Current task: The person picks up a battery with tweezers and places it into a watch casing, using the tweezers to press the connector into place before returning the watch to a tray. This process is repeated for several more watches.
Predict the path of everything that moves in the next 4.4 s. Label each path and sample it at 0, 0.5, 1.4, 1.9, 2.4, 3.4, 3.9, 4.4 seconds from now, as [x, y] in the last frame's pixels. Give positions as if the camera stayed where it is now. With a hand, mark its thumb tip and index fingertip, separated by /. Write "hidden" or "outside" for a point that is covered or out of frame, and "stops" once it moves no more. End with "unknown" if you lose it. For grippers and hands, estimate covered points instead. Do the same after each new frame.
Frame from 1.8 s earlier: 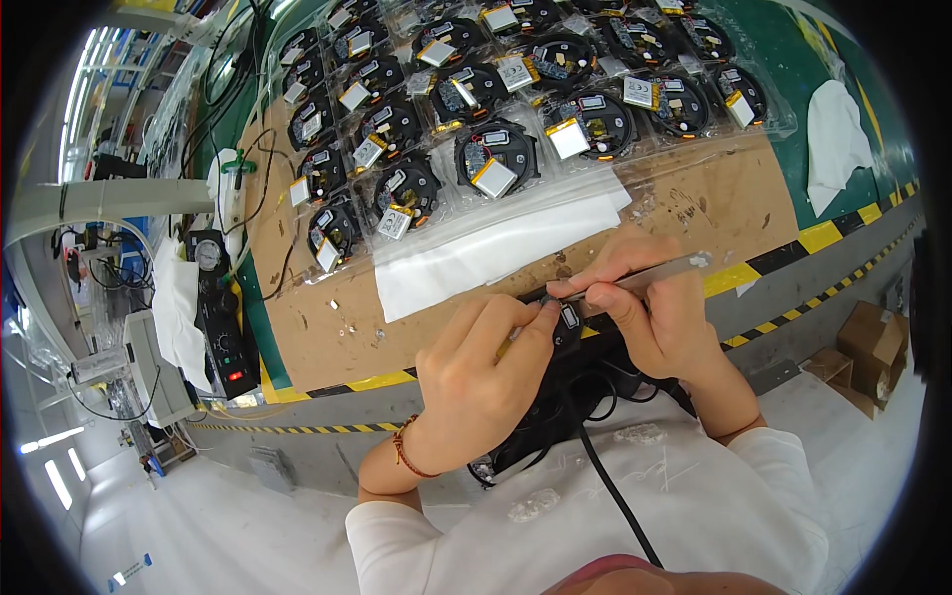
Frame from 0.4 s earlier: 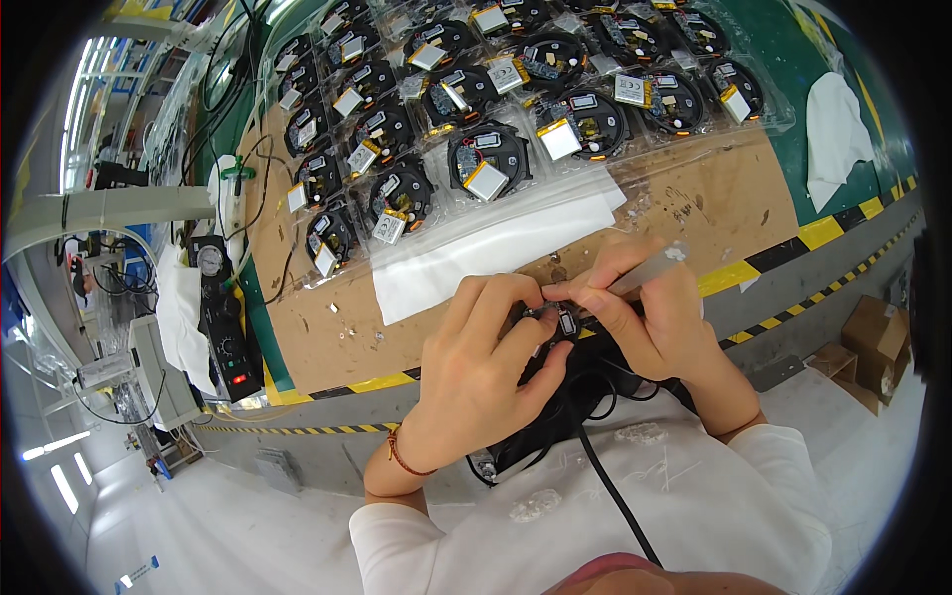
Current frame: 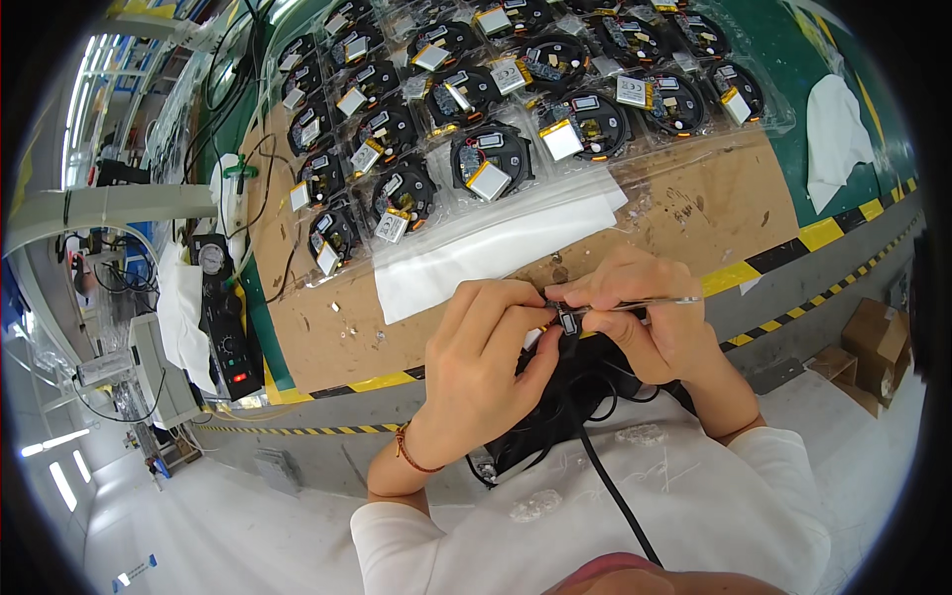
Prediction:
metal tweezers: [632, 305] [624, 317] [705, 298] [676, 278] [667, 280] [673, 277] [688, 294] [630, 276]
black watch casing with battery: [556, 326] [555, 323] [446, 181] [421, 12] stops
black watch casing with battery: hidden hidden outside outside outside outside [532, 336] [549, 327]
left hand: [545, 330]/[546, 319] [542, 325]/[546, 316] [496, 223]/[481, 120] outside/[384, 3] outside outside [521, 303]/[534, 278] [539, 299]/[538, 289]
right hand: [584, 318]/[591, 300] [568, 323]/[572, 301] [674, 292]/[689, 277] [639, 277]/[651, 261] [628, 273]/[640, 270] [639, 273]/[648, 259] [654, 306]/[674, 272] [593, 290]/[593, 267]

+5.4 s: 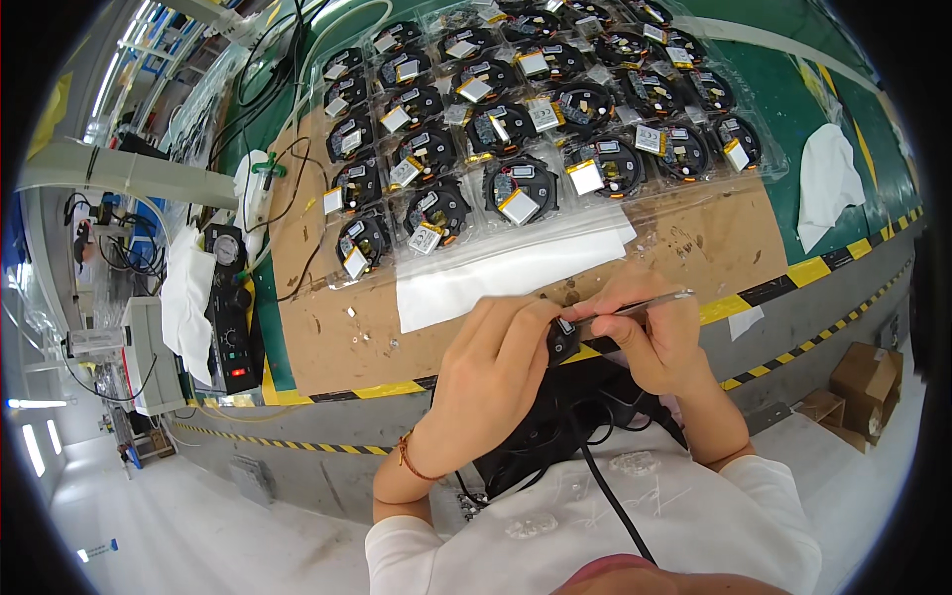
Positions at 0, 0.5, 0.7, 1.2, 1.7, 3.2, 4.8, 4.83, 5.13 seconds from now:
metal tweezers: [632, 308] [637, 324] [637, 326] [632, 319] [631, 305] [633, 321] [621, 325] stops
left hand: [537, 327]/[555, 314] [539, 315]/[551, 288] [541, 329]/[548, 300] [540, 332]/[554, 308] [541, 338]/[553, 318] [543, 351]/[544, 343] [543, 360]/[542, 354] stops
right hand: [588, 321]/[593, 307] [590, 334]/[596, 309] [592, 334]/[596, 317] [591, 330]/[592, 316] [590, 322]/[589, 307] [581, 345]/[592, 318] [567, 353]/[582, 321] stops

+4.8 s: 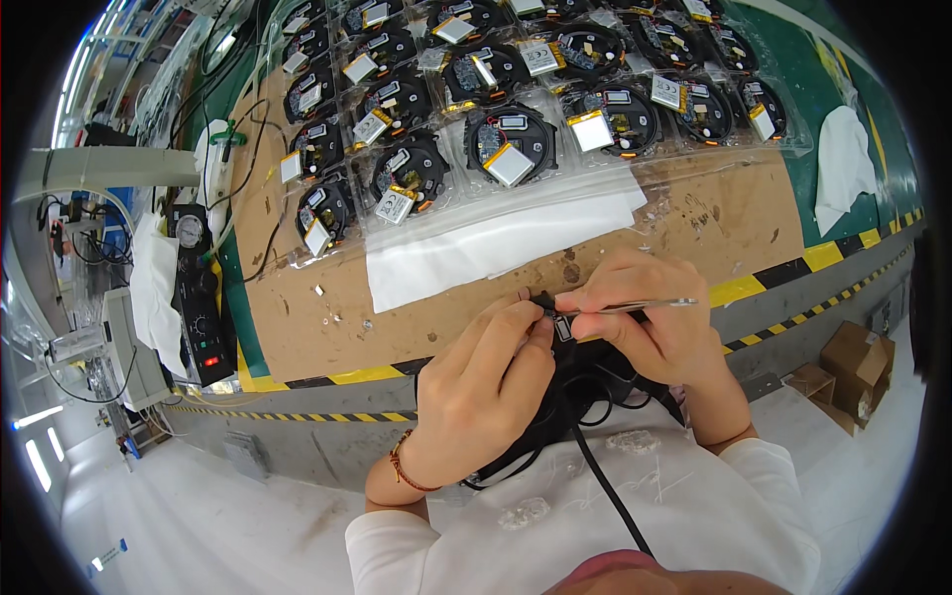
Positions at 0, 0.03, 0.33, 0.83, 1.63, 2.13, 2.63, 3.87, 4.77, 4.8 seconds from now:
metal tweezers: [628, 306] [628, 307] [628, 311] [633, 311] [702, 290] [664, 272] [662, 273] [646, 284] [628, 317] [628, 320]
black watch casing with battery: [552, 326] [552, 326] [553, 324] [556, 325] [432, 24] outside hidden outside hidden hidden
black watch casing with battery: hidden hidden hidden hidden outside outside outside [533, 320] stops
left hand: [536, 341]/[536, 335] [537, 341]/[536, 335] [533, 335]/[532, 329] [546, 339]/[539, 330] [470, 78]/[411, 20] outside outside [509, 306]/[530, 297] [515, 311]/[510, 310] [516, 312]/[511, 311]
right hand: [565, 336]/[584, 301] [565, 336]/[583, 301] [562, 339]/[580, 303] [569, 334]/[586, 302] [669, 295]/[683, 271] [626, 271]/[635, 257] [607, 273]/[616, 260] [593, 304]/[594, 285] [563, 335]/[571, 304] [563, 340]/[571, 307]

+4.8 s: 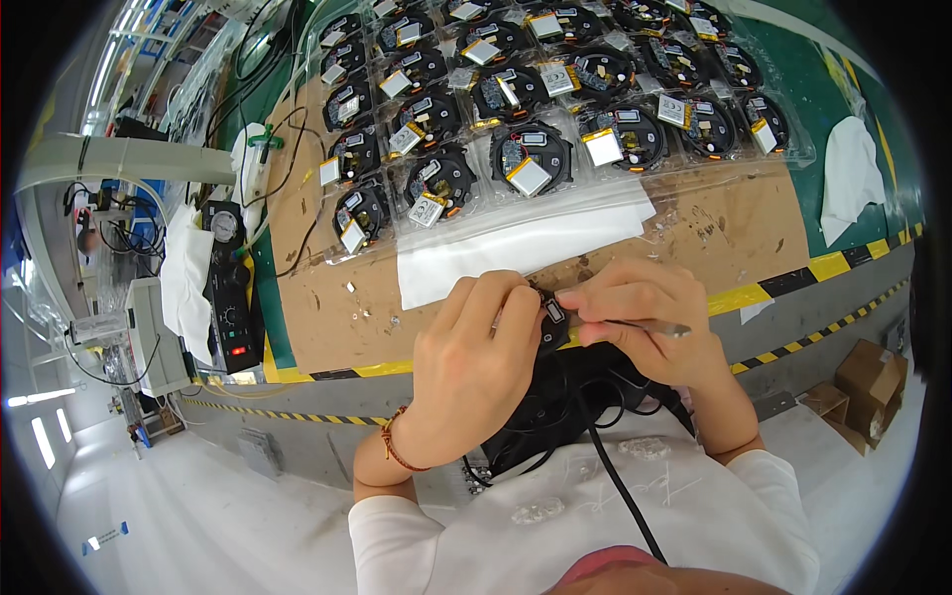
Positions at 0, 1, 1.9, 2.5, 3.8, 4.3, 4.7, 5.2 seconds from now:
metal tweezers: [635, 323] [628, 306] [631, 309] [620, 303] [627, 315] [626, 322] [625, 321] [641, 324]
black watch casing with battery: [547, 320] [550, 331] [543, 335] [551, 340] [559, 335] stops
left hand: [532, 314]/[528, 312] [525, 333]/[541, 300] [530, 328]/[532, 308] [538, 332]/[539, 323] [544, 337]/[547, 330] stops
right hand: [575, 340]/[582, 309] [572, 331]/[577, 309] [582, 336]/[589, 312] [578, 321]/[577, 302] [572, 335]/[574, 305] [570, 340]/[574, 310] [568, 341]/[573, 310] [588, 333]/[598, 313]

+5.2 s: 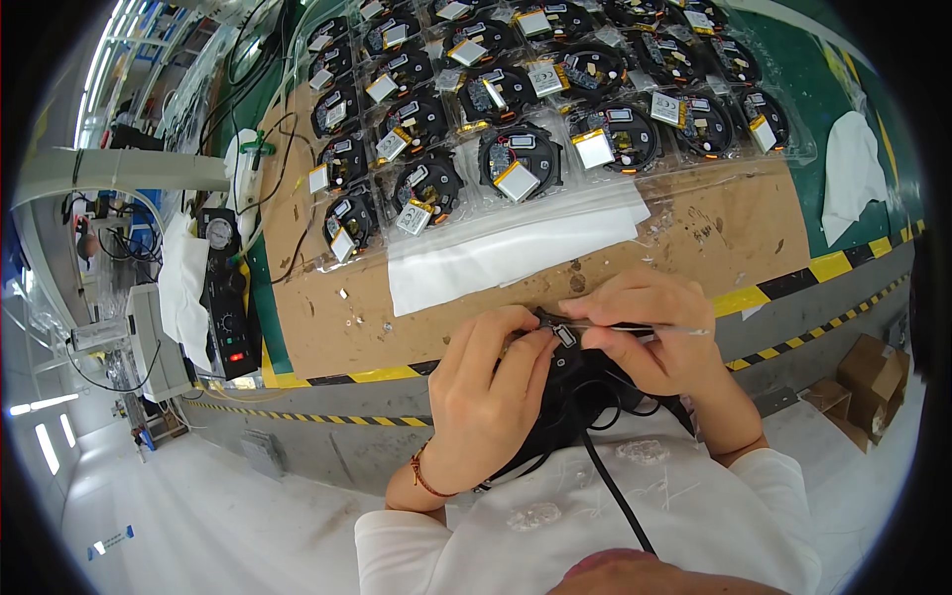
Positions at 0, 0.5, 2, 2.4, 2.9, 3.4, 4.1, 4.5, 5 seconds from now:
metal tweezers: [635, 329] [691, 310] [651, 300] [653, 303] [711, 302] [661, 299] [638, 297] [638, 317] [643, 294]
black watch casing with battery: [556, 344] [554, 349] outside outside outside hidden hidden hidden hidden
black watch casing with battery: hidden outside outside outside [546, 87] [555, 331] stops
left hand: [544, 343]/[540, 334] [549, 386]/[539, 346] outside outside [473, 61]/[472, 46] [536, 320]/[553, 300] [549, 323]/[537, 317] [540, 324]/[527, 317] [541, 319]/[547, 303]
right hand: [581, 337]/[590, 317] [644, 315]/[659, 290] [591, 309]/[606, 295] [600, 303]/[614, 288] [672, 313]/[692, 273] [629, 308]/[637, 280] [579, 308]/[591, 297] [580, 321]/[582, 308] [589, 311]/[593, 286]

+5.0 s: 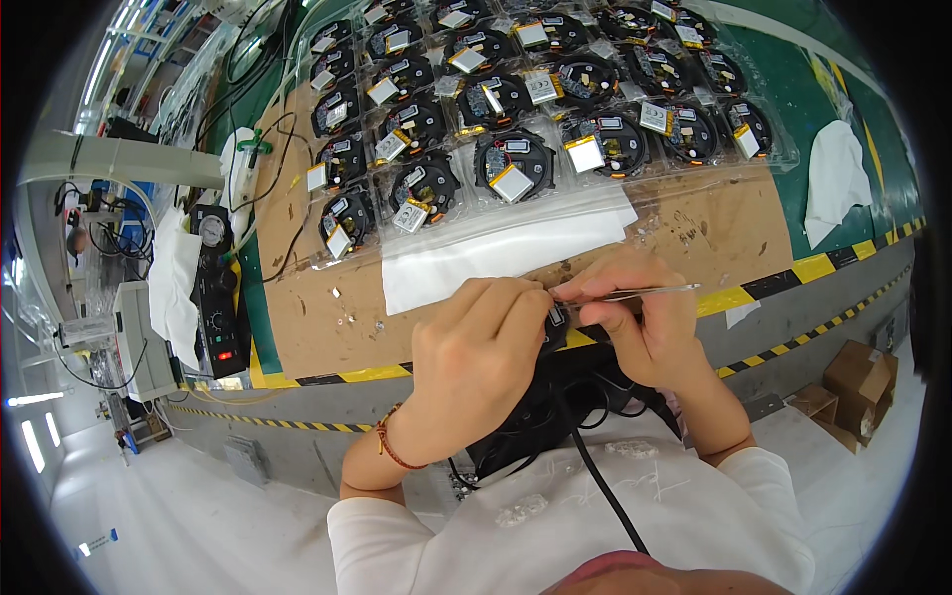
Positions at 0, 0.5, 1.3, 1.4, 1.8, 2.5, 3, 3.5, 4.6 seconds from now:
metal tweezers: [631, 293] [623, 289] [620, 296] [620, 297] [619, 298] [621, 303] [619, 307] [630, 313] [670, 297]
left hand: [531, 320]/[537, 304] [526, 327]/[541, 310] [528, 332]/[533, 317] [528, 332]/[532, 318] [533, 335]/[534, 326] [537, 337]/[535, 327] [558, 374]/[540, 334] [558, 371]/[544, 336] [545, 372]/[543, 331]
right hand: [578, 310]/[583, 286] [572, 308]/[577, 287] [568, 310]/[575, 293] [567, 310]/[575, 294] [564, 314]/[570, 295] [566, 312]/[571, 298] [564, 317]/[572, 298] [579, 317]/[576, 306] [623, 301]/[634, 276]

